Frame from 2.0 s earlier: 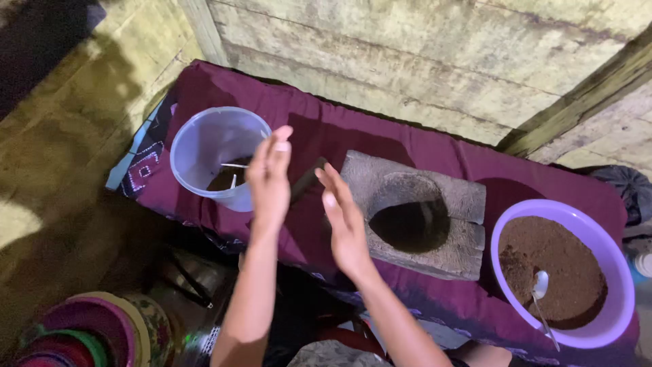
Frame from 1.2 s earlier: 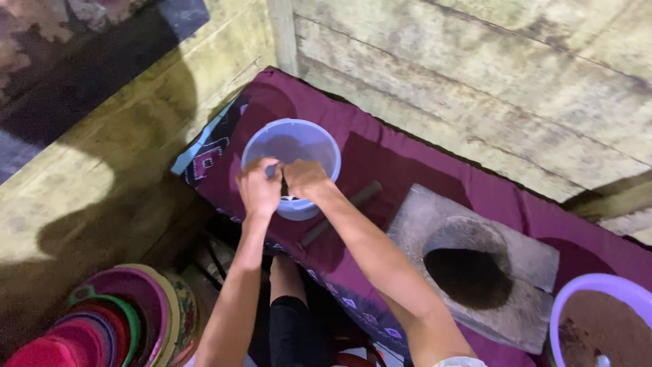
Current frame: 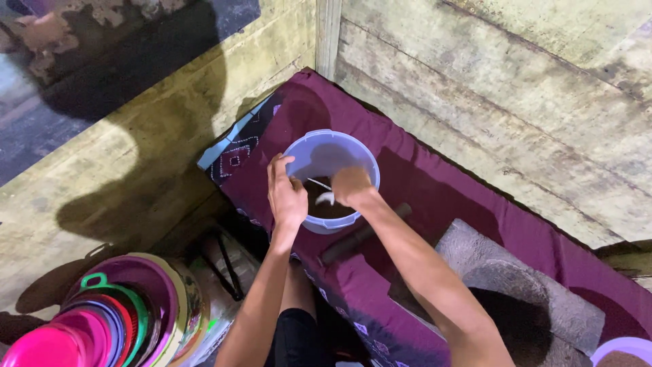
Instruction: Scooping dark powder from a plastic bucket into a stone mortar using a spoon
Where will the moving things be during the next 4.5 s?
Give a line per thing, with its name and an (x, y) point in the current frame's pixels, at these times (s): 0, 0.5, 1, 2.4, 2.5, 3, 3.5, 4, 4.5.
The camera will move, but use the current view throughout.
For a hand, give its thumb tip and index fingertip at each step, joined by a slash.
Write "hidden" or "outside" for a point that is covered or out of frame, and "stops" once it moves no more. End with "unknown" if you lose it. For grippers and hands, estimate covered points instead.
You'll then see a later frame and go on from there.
white plastic spoon: (327, 197) (329, 210) (325, 195) (415, 197) (450, 215) (576, 328) (550, 324) (550, 359) (547, 356)
left hand: (292, 179)/(292, 160) (290, 182)/(293, 162) (291, 178)/(293, 162) (356, 159)/(385, 157) (383, 168)/(412, 167) (516, 245)/(537, 252) (524, 291)/(531, 287) (495, 292)/(502, 285) (512, 304)/(512, 298)
right hand: (341, 189)/(344, 192) (344, 204)/(349, 199) (335, 190)/(345, 195) (441, 192)/(428, 198) (474, 212)/(458, 219) (600, 331)/(572, 328) (566, 344)/(556, 336) (553, 362)/(547, 359) (559, 359)/(550, 357)

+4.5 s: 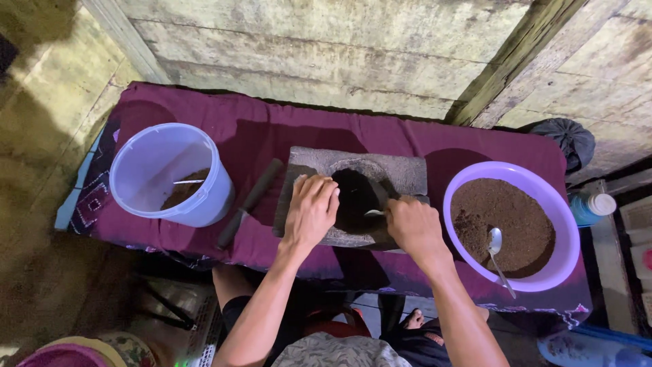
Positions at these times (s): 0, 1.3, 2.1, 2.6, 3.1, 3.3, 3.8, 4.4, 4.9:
translucent blue plastic bucket: (171, 174) (171, 174) (175, 173) (186, 179) (188, 181) (189, 181) (188, 180) (192, 179) (189, 174)
white plastic spoon: (375, 213) (209, 158) (183, 189) (170, 197) (195, 199) (205, 200) (209, 202) (199, 206) (195, 203)
left hand: (338, 191)/(337, 186) (139, 179)/(123, 170) (118, 194)/(104, 171) (123, 203)/(113, 176) (125, 205)/(119, 176) (125, 206)/(121, 178) (123, 204)/(122, 178) (128, 205)/(125, 178) (121, 195)/(113, 171)
right hand: (393, 212)/(393, 214) (232, 157)/(234, 155) (195, 188)/(198, 182) (183, 200)/(187, 197) (221, 198)/(225, 192) (207, 197)/(218, 191) (214, 205)/(225, 203) (205, 206)/(214, 205) (198, 200)/(208, 203)

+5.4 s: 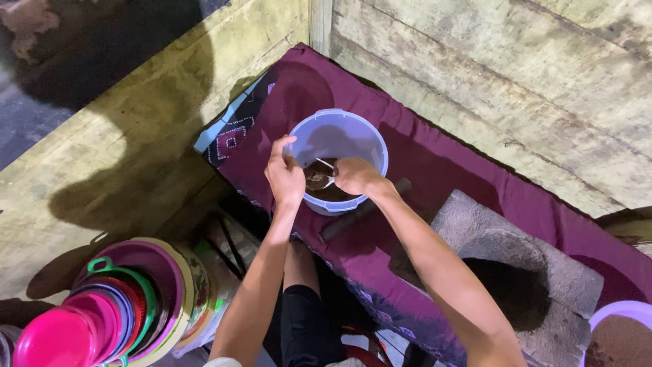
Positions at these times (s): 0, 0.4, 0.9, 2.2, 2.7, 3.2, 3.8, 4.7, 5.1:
white plastic spoon: (324, 181) (329, 164) (349, 147) (392, 171) (507, 238) (515, 263) (496, 276) (488, 276) (493, 273)
left hand: (285, 155)/(293, 137) (284, 133)/(285, 125) (301, 116)/(315, 113) (353, 140)/(379, 139) (461, 180)/(483, 184) (521, 244)/(532, 239) (510, 241)/(518, 241) (509, 242)/(513, 242) (509, 247)/(515, 248)
right hand: (335, 181)/(344, 185) (343, 165)/(346, 166) (373, 150)/(367, 153) (422, 174)/(412, 180) (543, 247)/(527, 245) (540, 286)/(540, 281) (518, 279)/(519, 278) (508, 282)/(508, 281) (514, 282)/(515, 282)

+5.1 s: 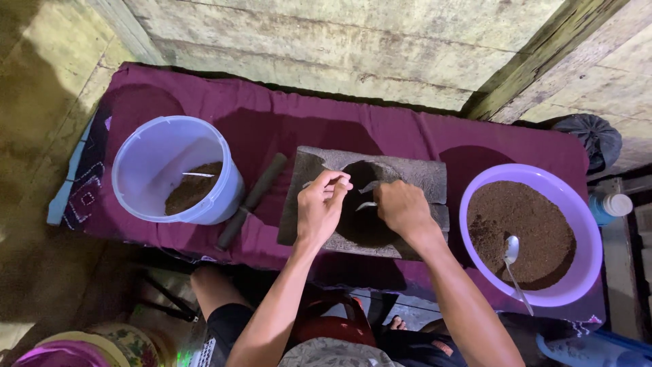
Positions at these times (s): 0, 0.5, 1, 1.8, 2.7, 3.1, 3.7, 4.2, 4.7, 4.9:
translucent blue plastic bucket: (178, 170) (178, 170) (181, 171) (187, 180) (187, 183) (188, 185) (189, 185) (188, 183) (182, 178) (181, 175)
white plastic spoon: (367, 205) (347, 165) (180, 170) (212, 190) (213, 193) (206, 189) (196, 183) (201, 202) stops
left hand: (343, 181)/(349, 179) (232, 164)/(236, 157) (139, 173)/(131, 165) (128, 216)/(112, 186) (125, 221)/(111, 191) (126, 221)/(113, 191) (126, 221)/(113, 192) (127, 218)/(113, 188) (122, 207)/(105, 180) (121, 201)/(106, 174)
right hand: (384, 204)/(387, 203) (369, 169)/(371, 168) (194, 161)/(201, 161) (224, 184)/(231, 182) (226, 195)/(232, 192) (215, 207)/(223, 207) (212, 182)/(210, 173) (211, 204)/(218, 203) (204, 200)/(211, 203) (200, 198)/(209, 201)

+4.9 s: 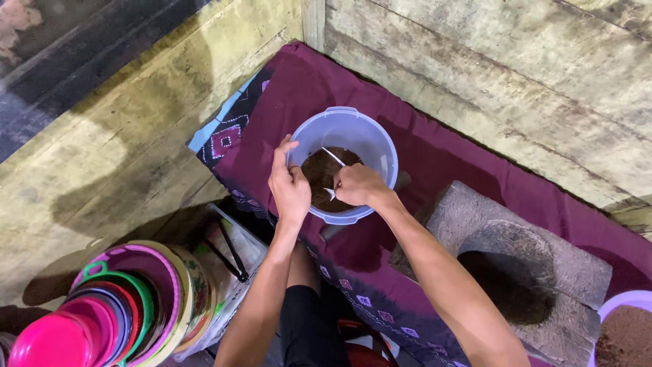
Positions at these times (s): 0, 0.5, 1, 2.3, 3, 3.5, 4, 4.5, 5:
white plastic spoon: (331, 194) (328, 189) (324, 182) (348, 153) (446, 192) (547, 273) (519, 264) (497, 265) (496, 266)
left hand: (291, 169)/(297, 142) (292, 157)/(297, 133) (299, 140)/(298, 129) (302, 118)/(328, 115) (396, 142)/(421, 144) (524, 210)/(535, 217) (497, 243)/(504, 233) (484, 251)/(488, 229) (485, 252)/(487, 231)
right hand: (339, 191)/(340, 196) (334, 188)/(337, 191) (332, 179)/(331, 185) (375, 152)/(362, 156) (472, 193)/(465, 201) (578, 281)/(562, 278) (541, 279)/(539, 275) (517, 279)/(514, 276) (516, 280)/(509, 280)

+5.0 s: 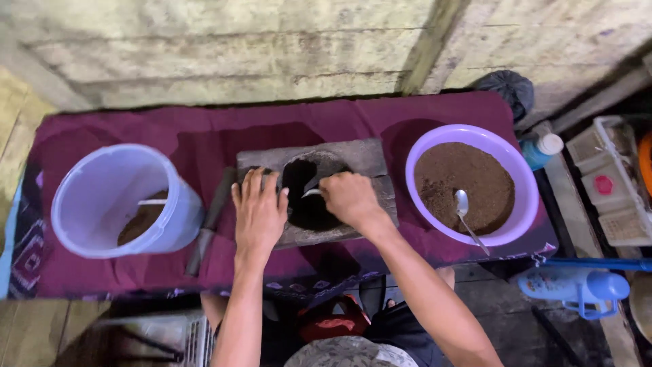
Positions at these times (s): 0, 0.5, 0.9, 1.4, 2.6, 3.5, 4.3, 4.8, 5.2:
translucent blue plastic bucket: (126, 201) (126, 201) (126, 201) (126, 201) (136, 207) (138, 220) stops
white plastic spoon: (312, 193) (319, 206) (327, 206) (317, 200) (136, 213) (128, 209) (147, 186) (157, 189) (139, 205)
left hand: (285, 192)/(277, 175) (282, 190)/(274, 176) (282, 192)/(275, 180) (279, 194)/(274, 181) (76, 243)/(44, 221) (68, 256)/(44, 234) stops
right hand: (329, 193)/(328, 196) (332, 200)/(334, 200) (340, 197)/(340, 199) (330, 193)/(334, 193) (154, 206)/(152, 204) (160, 223)/(145, 209) (163, 205)/(169, 185) (172, 201)/(179, 190) (151, 213)/(153, 197)

